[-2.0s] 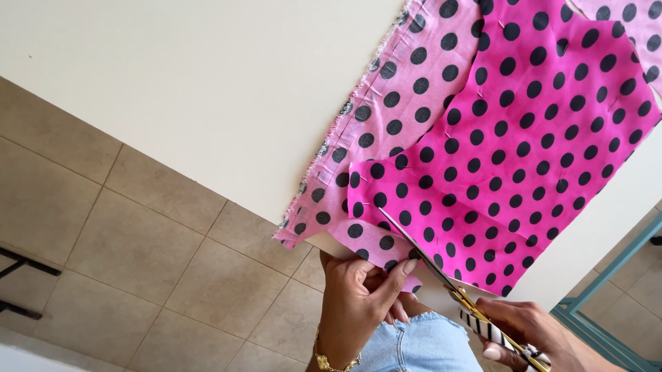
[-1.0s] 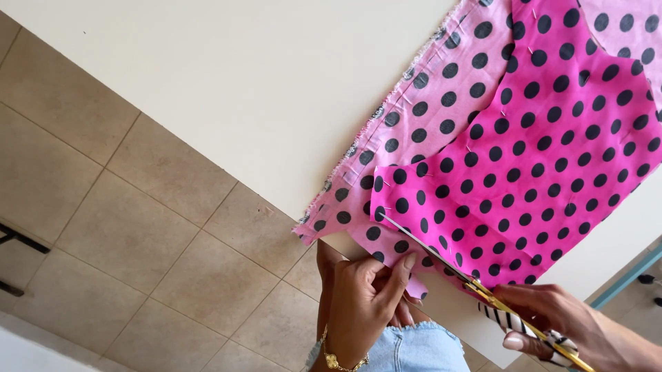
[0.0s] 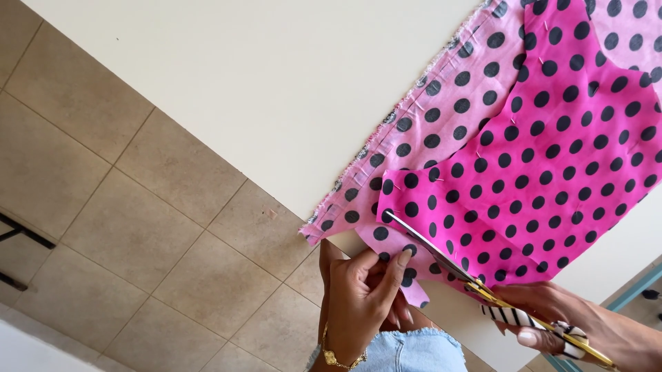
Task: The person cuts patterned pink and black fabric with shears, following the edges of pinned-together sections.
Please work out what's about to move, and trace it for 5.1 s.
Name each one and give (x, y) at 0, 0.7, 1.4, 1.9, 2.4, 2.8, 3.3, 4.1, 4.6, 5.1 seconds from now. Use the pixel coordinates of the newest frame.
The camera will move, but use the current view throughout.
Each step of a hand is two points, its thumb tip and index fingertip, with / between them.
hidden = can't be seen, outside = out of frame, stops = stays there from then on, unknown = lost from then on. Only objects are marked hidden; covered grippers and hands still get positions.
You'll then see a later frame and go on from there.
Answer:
gold-handled shears with striped wrap: (478, 286) (467, 274) (459, 259) (448, 249) (437, 242) (431, 238) (424, 230) (415, 221) (614, 249) outside
pinned hot pink polka-dot fabric piece: (533, 170) (535, 167) (539, 164) (542, 165) (543, 164) (540, 163) (542, 159) (538, 162) (520, 162) (520, 162)
forked light pink polka-dot fabric scrap: (385, 240) (385, 240) (384, 239) (383, 237) (385, 237) (386, 236) (385, 234) (387, 232) (320, 291) outside
left hand: (413, 258)/(404, 287) (414, 258)/(391, 298) (414, 258)/(389, 298) (413, 258)/(379, 297) (413, 258)/(377, 295) (414, 257)/(382, 298) (416, 257)/(384, 300) (420, 258)/(396, 296) (321, 299)/(316, 283) (292, 31)/outside
right hand: (517, 332)/(492, 290) (495, 322)/(480, 282) (479, 305)/(490, 299) (480, 294)/(468, 261) (466, 291)/(456, 261) (453, 288)/(466, 279) (448, 277)/(444, 255) (439, 268)/(449, 259) (628, 328)/(570, 324) (652, 352)/(620, 369)

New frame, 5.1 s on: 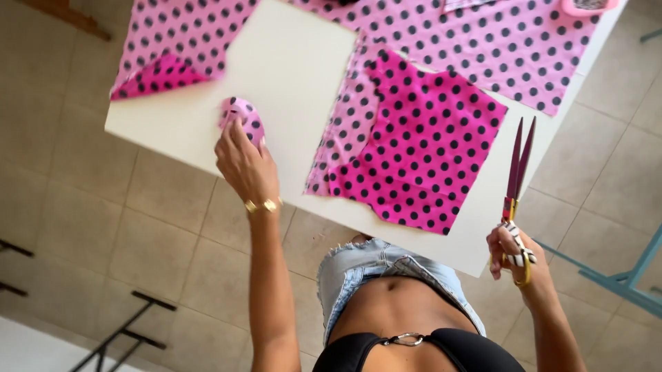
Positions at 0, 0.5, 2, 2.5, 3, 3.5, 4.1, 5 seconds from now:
gold-handled shears with striped wrap: (510, 207) (492, 150) (344, 241) (340, 225) (339, 226) (340, 224) (339, 218) (335, 212)
left hand: (261, 142)/(237, 119) (426, 165)/(430, 130) (331, 188)/(325, 195) (331, 188)/(320, 197) (327, 188)/(317, 197) (322, 189)/(318, 197) stops
right hand: (496, 230)/(492, 247) (466, 155)/(462, 157) (335, 266)/(338, 277) (332, 246)/(334, 258) (329, 247)/(334, 258) (332, 245)/(333, 256) (333, 240)/(334, 253) (330, 233)/(331, 249)

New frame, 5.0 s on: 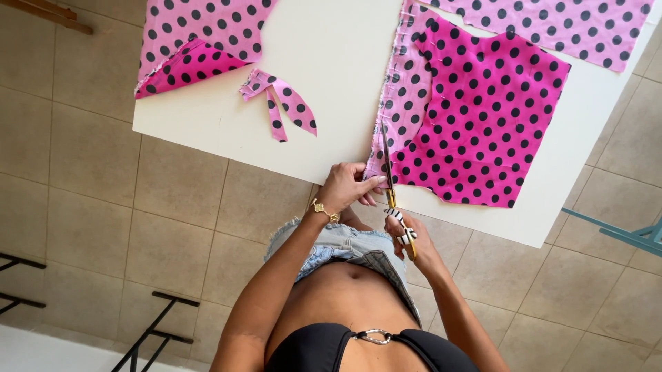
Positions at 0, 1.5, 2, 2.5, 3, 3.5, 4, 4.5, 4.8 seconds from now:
gold-handled shears with striped wrap: (391, 196) (442, 278) (412, 296) (399, 309) (390, 279) (401, 251) (404, 246) (413, 225) (418, 220)
pinned hot pink polka-dot fabric piece: (476, 112) (473, 121) (461, 117) (468, 112) (459, 113) stops
left hand: (383, 179)/(376, 187) (431, 202)/(426, 208) (427, 199)/(417, 207) (419, 183)/(433, 181) (407, 179)/(421, 180) stops
right hand: (389, 219)/(390, 235) (430, 299)/(429, 296) (407, 312)/(396, 316) (394, 323)/(383, 319) (395, 296)/(372, 289) (382, 257)/(389, 264) (383, 255)/(390, 265) (406, 232)/(393, 241) (410, 226)/(397, 238)

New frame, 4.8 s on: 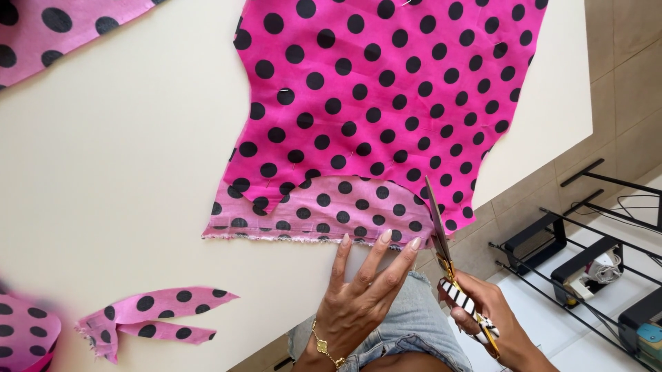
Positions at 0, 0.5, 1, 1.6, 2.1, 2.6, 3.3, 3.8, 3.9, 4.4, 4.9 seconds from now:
gold-handled shears with striped wrap: (447, 266) (451, 265) (448, 258) (454, 253) (467, 244) (461, 228) (472, 216) (453, 213) (450, 213) (457, 198) (442, 200)
pinned hot pink polka-dot fabric piece: (374, 103) (376, 105) (376, 105) (377, 106) (377, 96) (376, 95) (371, 93) (355, 96) (354, 97) (345, 99) (342, 103)
left hand: (397, 276)/(416, 249) (395, 275)/(414, 251) (395, 275)/(414, 251) (395, 276)/(413, 250) (406, 280)/(423, 258) (401, 283)/(418, 259) (394, 290)/(409, 267) (385, 296)/(403, 272) (383, 298)/(401, 272) (379, 299)/(396, 273) (380, 302)/(397, 278)
right hand: (452, 308)/(442, 303) (452, 306)/(456, 309) (458, 300)/(443, 289) (459, 294)/(465, 297) (499, 282)/(478, 293) (482, 266)/(450, 252) (484, 256)/(513, 243) (473, 249)/(467, 246) (470, 249)/(446, 238) (476, 238)/(510, 219) (462, 241)/(471, 234)

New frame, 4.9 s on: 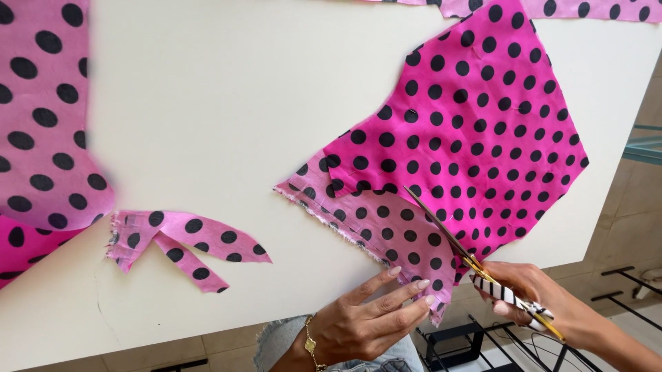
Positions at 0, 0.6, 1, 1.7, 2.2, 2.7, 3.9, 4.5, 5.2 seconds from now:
gold-handled shears with striped wrap: (475, 265) (471, 256) (465, 246) (466, 240) (464, 227) (569, 300) (603, 272) (491, 276) (494, 204)
pinned hot pink polka-dot fabric piece: (462, 153) (458, 153) (459, 153) (458, 155) (453, 153) (471, 174) (567, 191) (561, 149) (580, 114)
left hand: (414, 322)/(431, 309) (410, 324)/(427, 310) (409, 325)/(426, 311) (407, 327)/(422, 312) (405, 326)/(420, 310) (408, 331)/(435, 322) (457, 208)/(500, 166) (456, 162)/(455, 151) (487, 141)/(468, 153)
right hand: (487, 303)/(482, 302) (480, 294)/(500, 297) (478, 285)/(486, 288) (480, 279)/(492, 280) (476, 269)/(498, 266) (578, 344)/(560, 302) (572, 307)/(567, 301) (517, 318)/(505, 331) (509, 232)/(497, 254)

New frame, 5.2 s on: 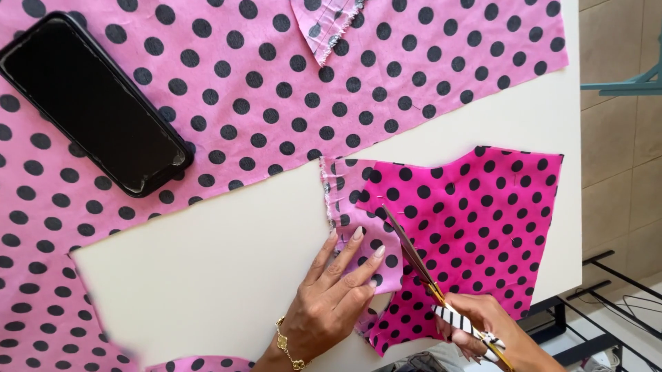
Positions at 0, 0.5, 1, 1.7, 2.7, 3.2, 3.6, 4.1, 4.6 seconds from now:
gold-handled shears with striped wrap: (435, 292) (437, 283) (440, 281) (441, 272) (455, 249) (448, 238) (434, 232) (427, 223) (424, 215)
pinned hot pink polka-dot fabric piece: (460, 236) (449, 232) (443, 230) (437, 226) (420, 228) (390, 236) (369, 246) (349, 254) (343, 258)
left hand: (377, 286)/(370, 292) (380, 288)/(365, 293) (371, 287)/(355, 302) (367, 286)/(353, 303) (360, 293)/(346, 307) (351, 300)/(344, 310) (345, 304)/(346, 302) (331, 302)/(331, 311) (329, 306)/(329, 316)
right hand: (442, 331)/(448, 340) (440, 322)/(434, 318) (446, 321)/(425, 303) (445, 315)/(425, 285) (464, 289)/(496, 283) (457, 283)/(453, 268) (442, 277)/(440, 256) (436, 270)/(427, 233) (430, 261)/(424, 214)

